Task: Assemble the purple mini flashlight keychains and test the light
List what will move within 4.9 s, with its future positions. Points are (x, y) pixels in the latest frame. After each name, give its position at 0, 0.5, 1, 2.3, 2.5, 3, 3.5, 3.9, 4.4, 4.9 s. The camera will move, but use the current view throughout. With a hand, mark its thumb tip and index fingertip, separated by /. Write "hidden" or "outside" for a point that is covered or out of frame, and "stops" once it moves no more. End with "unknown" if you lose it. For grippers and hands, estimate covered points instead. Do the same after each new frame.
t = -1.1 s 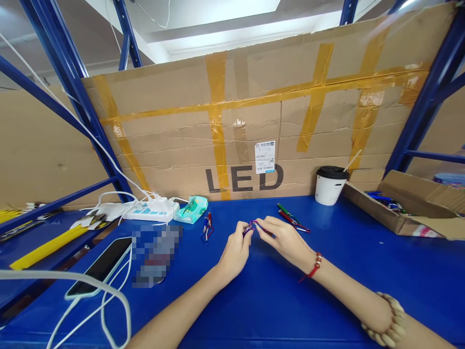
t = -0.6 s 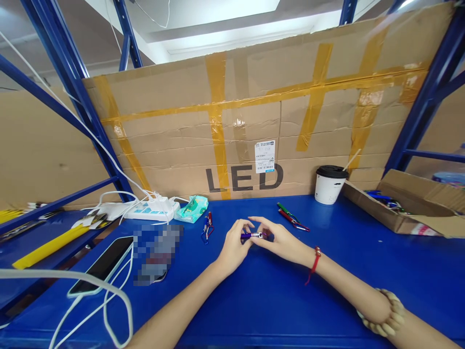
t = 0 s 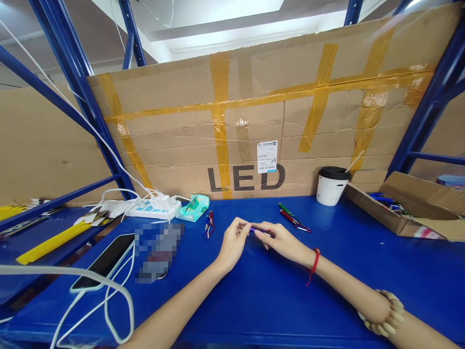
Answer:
left hand: (251, 223)/(250, 229) (235, 218)/(243, 218) (237, 219)/(246, 221) (233, 219)/(247, 220) (232, 219)/(247, 220) (233, 220)/(246, 222) stops
right hand: (254, 231)/(250, 234) (254, 232)/(246, 230) (254, 232)/(248, 239) (255, 233)/(256, 248) (255, 235)/(250, 242) (254, 235)/(246, 233) (255, 232)/(255, 246) (255, 231)/(251, 240) (254, 238)/(247, 236) (255, 231)/(257, 245)

